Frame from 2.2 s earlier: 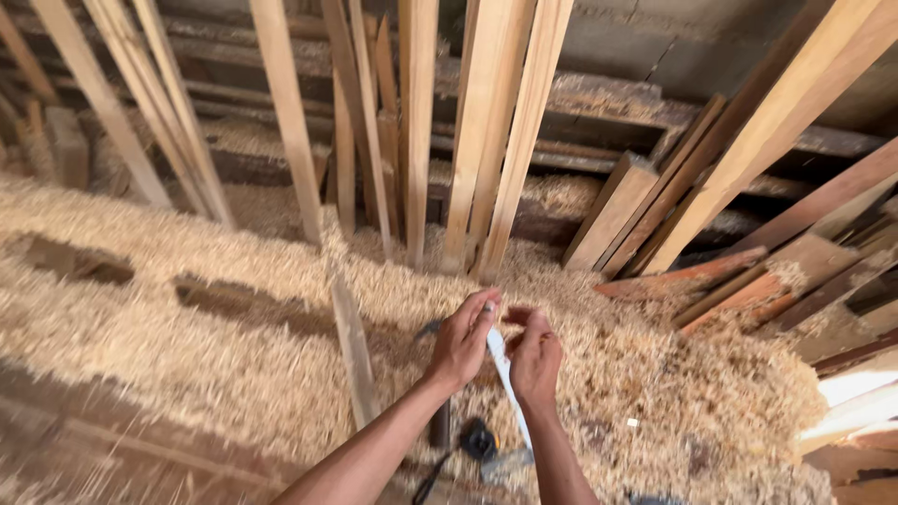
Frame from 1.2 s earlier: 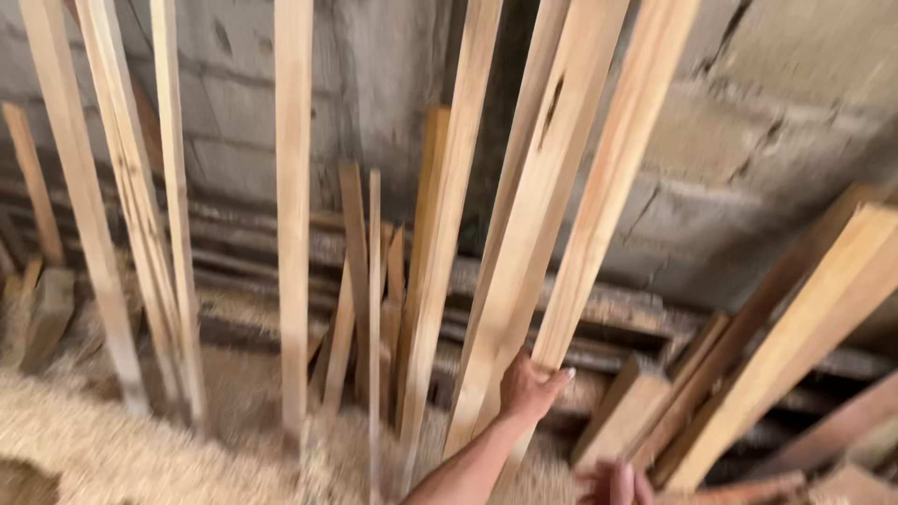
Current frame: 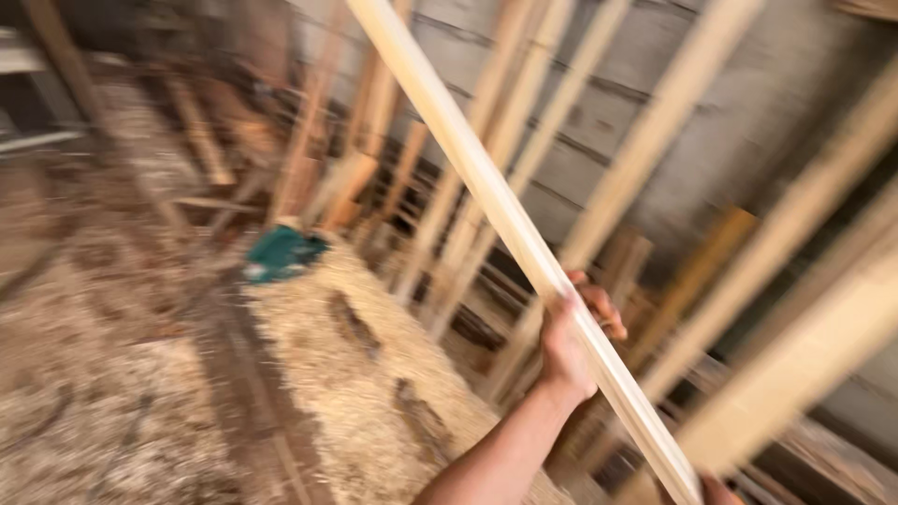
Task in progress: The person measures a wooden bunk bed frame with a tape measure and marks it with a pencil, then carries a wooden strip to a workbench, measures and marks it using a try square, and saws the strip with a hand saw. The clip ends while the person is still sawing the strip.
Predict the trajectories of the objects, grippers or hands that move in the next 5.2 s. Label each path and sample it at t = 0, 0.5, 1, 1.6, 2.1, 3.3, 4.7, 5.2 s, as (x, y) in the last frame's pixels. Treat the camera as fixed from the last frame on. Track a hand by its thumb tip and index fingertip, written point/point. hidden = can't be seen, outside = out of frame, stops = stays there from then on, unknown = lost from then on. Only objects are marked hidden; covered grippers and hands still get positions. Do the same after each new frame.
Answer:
long pale wooden strip: (540, 267) (413, 340) outside outside outside outside outside outside
left hand: (568, 303)/(586, 289) (408, 367)/(462, 367) outside outside outside outside outside outside

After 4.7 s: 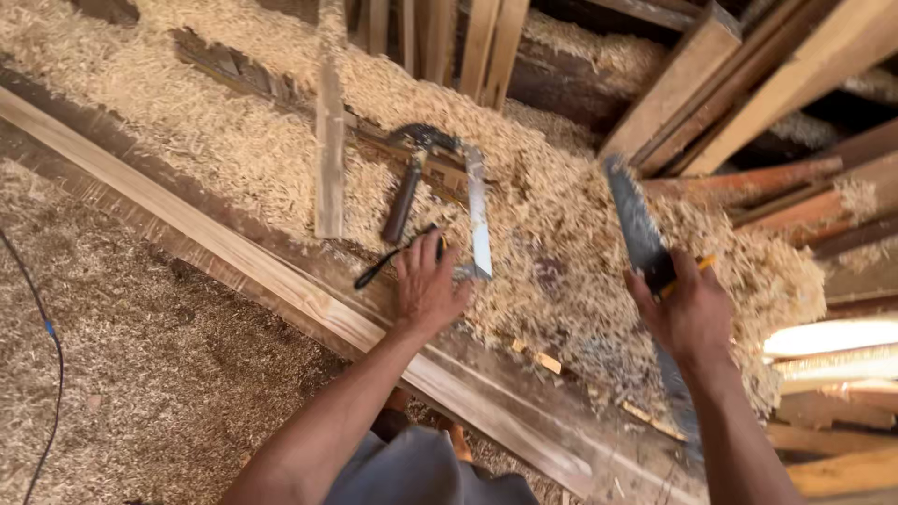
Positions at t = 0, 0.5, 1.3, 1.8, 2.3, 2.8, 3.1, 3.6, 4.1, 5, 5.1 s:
long pale wooden strip: (288, 285) (288, 285) (354, 326) (365, 312) (365, 312) (365, 312) (365, 312) (365, 312) (365, 312) (410, 318) (424, 311)
yellow pencil: (690, 272) (576, 211) hidden hidden hidden outside outside (575, 365) (542, 321) stops
metal try square: (478, 227) (470, 193) (664, 387) outside outside outside outside (505, 281) (491, 286) stops
black-handled hand saw: (648, 260) (568, 259) (568, 259) (568, 259) (568, 259) (568, 259) (568, 259) (568, 259) (571, 264) outside outside
left hand: (467, 288)/(456, 250) (469, 235)/(467, 226) (501, 447)/(523, 404) outside/(635, 454) outside/(687, 485) (658, 504)/(679, 480) (661, 486)/(669, 456) (485, 340)/(456, 325) (525, 343)/(479, 308) (628, 497)/(649, 467) (643, 496)/(664, 465)
right hand: (629, 281)/(662, 265) (540, 220)/(583, 179) (643, 427)/(652, 444) outside outside outside outside (569, 373)/(573, 374) (573, 354)/(585, 345) outside outside

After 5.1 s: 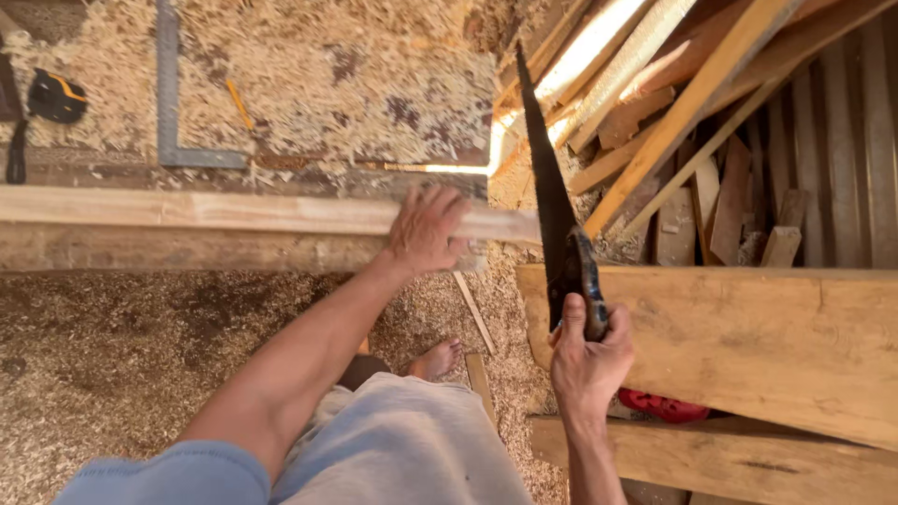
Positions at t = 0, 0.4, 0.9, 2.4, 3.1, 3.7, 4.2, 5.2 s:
long pale wooden strip: (239, 212) (239, 204) (241, 226) (225, 246) (233, 249) (235, 248) (229, 237) (229, 231)
black-handled hand saw: (556, 210) (573, 264) (569, 269) (540, 202) (539, 205) (534, 204) (533, 266) (531, 306)
left hand: (465, 244)/(469, 207) (515, 219)/(511, 213) (512, 230)/(510, 215) (521, 232)/(503, 237) (520, 230)/(498, 234) (517, 228)/(493, 239) (513, 227)/(487, 239) (512, 223)/(488, 236)
right hand: (571, 297)/(581, 324) (595, 338)/(599, 328) (582, 346)/(596, 334) (548, 292)/(547, 295) (548, 290)/(553, 289) (544, 276)/(540, 278) (547, 341)/(539, 343) (537, 354)/(541, 337)

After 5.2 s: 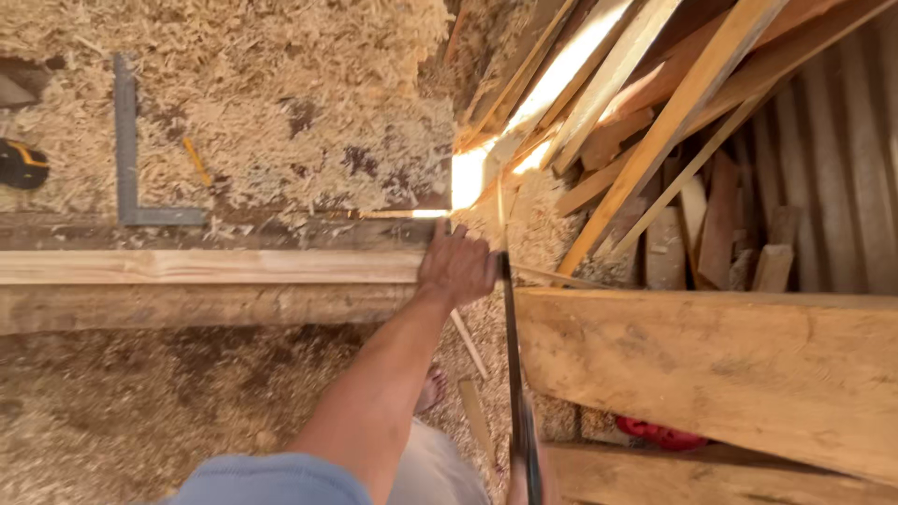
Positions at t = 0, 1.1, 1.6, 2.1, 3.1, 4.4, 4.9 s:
long pale wooden strip: (224, 267) (216, 264) (221, 267) (211, 273) (212, 276) (206, 258) (197, 250)
black-handled hand saw: (512, 344) (503, 220) (502, 228) (499, 249) (501, 315) (495, 307) (499, 366)
left hand: (495, 256)/(472, 269) (483, 266)/(463, 280) (487, 268)/(464, 277) (486, 267)/(461, 282) (482, 271)/(461, 281) (479, 257)/(459, 269) (479, 253)/(460, 260)
right hand: (521, 392)/(526, 373) (507, 304)/(505, 302) (507, 307)/(506, 309) (509, 320)/(503, 323) (515, 374)/(512, 375) (501, 387)/(509, 370) (508, 424)/(512, 401)

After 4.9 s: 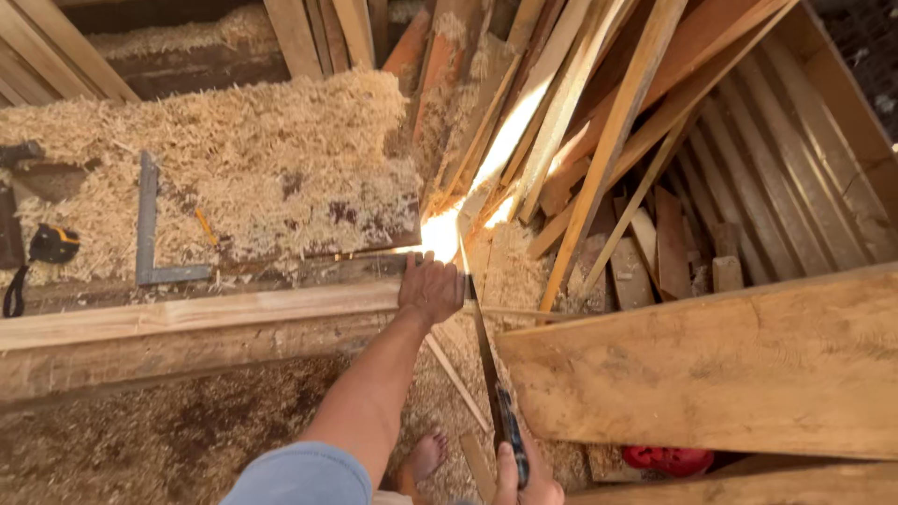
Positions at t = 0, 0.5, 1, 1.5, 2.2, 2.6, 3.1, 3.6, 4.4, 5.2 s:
long pale wooden strip: (210, 311) (190, 329) stops
yellow pencil: (206, 226) (206, 226) (206, 226) (206, 226) (235, 227) (310, 261) (440, 317) (493, 288) (369, 289) (394, 310)
black-handled hand saw: (484, 351) (534, 339) (357, 221) (269, 183) (276, 192) stops
black and yellow tape measure: (55, 244) (55, 244) (55, 244) (55, 244) (105, 241) (295, 264) (399, 315) (313, 299) (262, 303) (264, 307)
left hand: (460, 276)/(446, 286) (491, 300)/(482, 268) (308, 262)/(315, 254) (188, 245)/(171, 228) (144, 237)/(122, 227) (299, 248)/(327, 248) (416, 317)/(423, 284) (329, 322)/(335, 291) (289, 316)/(294, 290) (293, 316)/(301, 291)
right hand: (502, 411)/(504, 395) (535, 421)/(528, 434) (387, 333)/(391, 319) (293, 262)/(299, 247) (266, 244)/(273, 235) (319, 265)/(332, 257) (434, 320)/(438, 320) (479, 285)/(486, 289) (375, 287)/(380, 279) (396, 300)/(398, 298)

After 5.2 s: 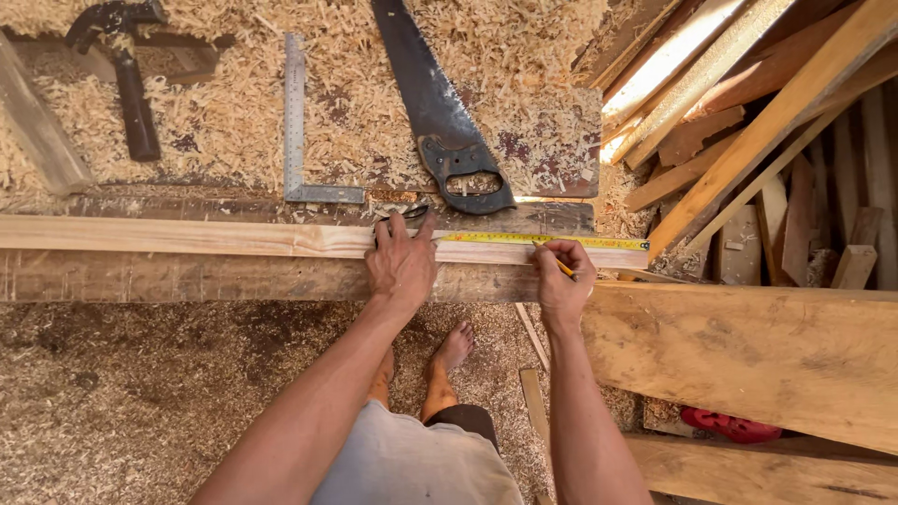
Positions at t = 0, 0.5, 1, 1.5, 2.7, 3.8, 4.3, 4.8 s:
yellow pencil: (561, 265) (561, 270) (556, 273) (575, 276) (571, 478) outside outside outside
black and yellow tape measure: (404, 236) (429, 238) (427, 237) (427, 236) (462, 378) outside outside outside
left hand: (425, 247)/(431, 220) (441, 252)/(457, 221) (448, 246)/(453, 221) (451, 244)/(455, 217) (514, 378)/(498, 377) outside outside outside
right hand: (539, 247)/(542, 245) (538, 257)/(539, 255) (535, 258)/(538, 258) (554, 263)/(552, 262) (585, 424)/(571, 421) outside outside outside

